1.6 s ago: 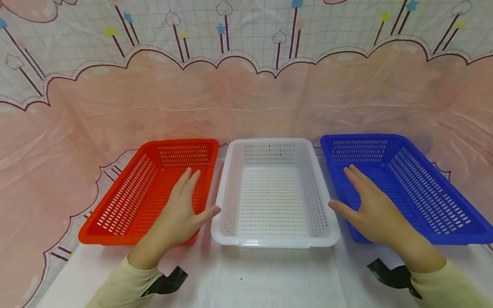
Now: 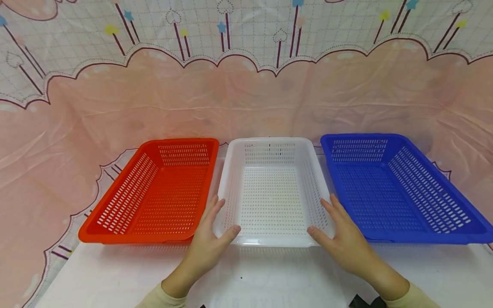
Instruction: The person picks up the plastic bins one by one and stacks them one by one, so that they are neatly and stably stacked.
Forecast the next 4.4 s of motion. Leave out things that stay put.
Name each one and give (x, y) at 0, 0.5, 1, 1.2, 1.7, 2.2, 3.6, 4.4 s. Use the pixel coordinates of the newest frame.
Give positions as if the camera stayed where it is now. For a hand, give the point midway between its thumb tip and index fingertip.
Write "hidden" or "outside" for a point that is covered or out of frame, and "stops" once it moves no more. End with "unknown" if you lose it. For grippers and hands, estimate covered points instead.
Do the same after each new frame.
white plastic basket: (273, 192) (272, 192) (272, 193) (272, 194) (271, 180) (245, 170) (164, 170) (151, 178)
left hand: (227, 211) (226, 214) (227, 214) (227, 215) (217, 208) (184, 200) (87, 194) (71, 197)
right hand: (309, 213) (310, 213) (310, 215) (312, 214) (316, 207) (295, 202) (205, 195) (176, 204)

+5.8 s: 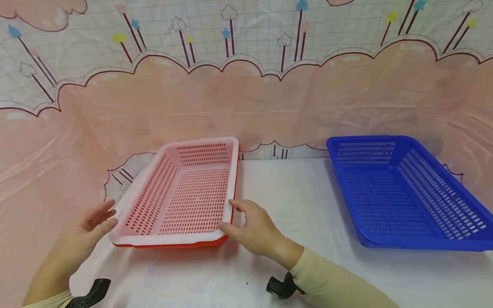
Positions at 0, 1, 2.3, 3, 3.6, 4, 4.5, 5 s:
white plastic basket: (185, 193) (186, 195) (246, 189) (263, 192) stops
red plastic basket: (177, 245) (178, 247) (242, 244) (263, 245) (265, 243) (265, 241) (264, 241) (261, 242)
left hand: (113, 210) (132, 214) (189, 214) (212, 215) (213, 214) (215, 211) (214, 210) (206, 205)
right hand: (219, 212) (215, 215) (288, 215) (305, 213) (306, 213) (307, 210) (306, 211) (313, 220)

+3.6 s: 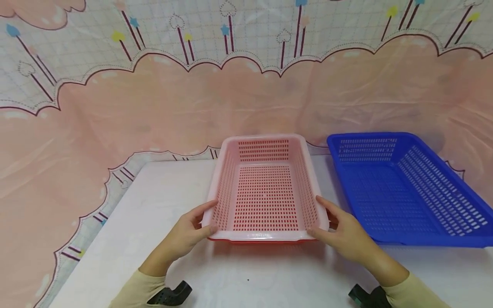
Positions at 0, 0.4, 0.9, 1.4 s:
left hand: (213, 213) (215, 209) (214, 209) (206, 203)
right hand: (306, 211) (307, 208) (307, 209) (313, 218)

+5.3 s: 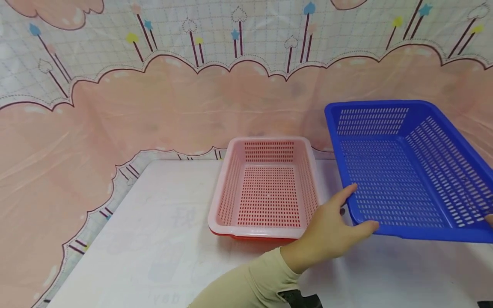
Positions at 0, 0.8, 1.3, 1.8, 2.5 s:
blue plastic basket: (407, 169) (370, 157) (347, 165) (308, 173) (289, 180)
left hand: (362, 202) (311, 197) (277, 191) (238, 196) (226, 199)

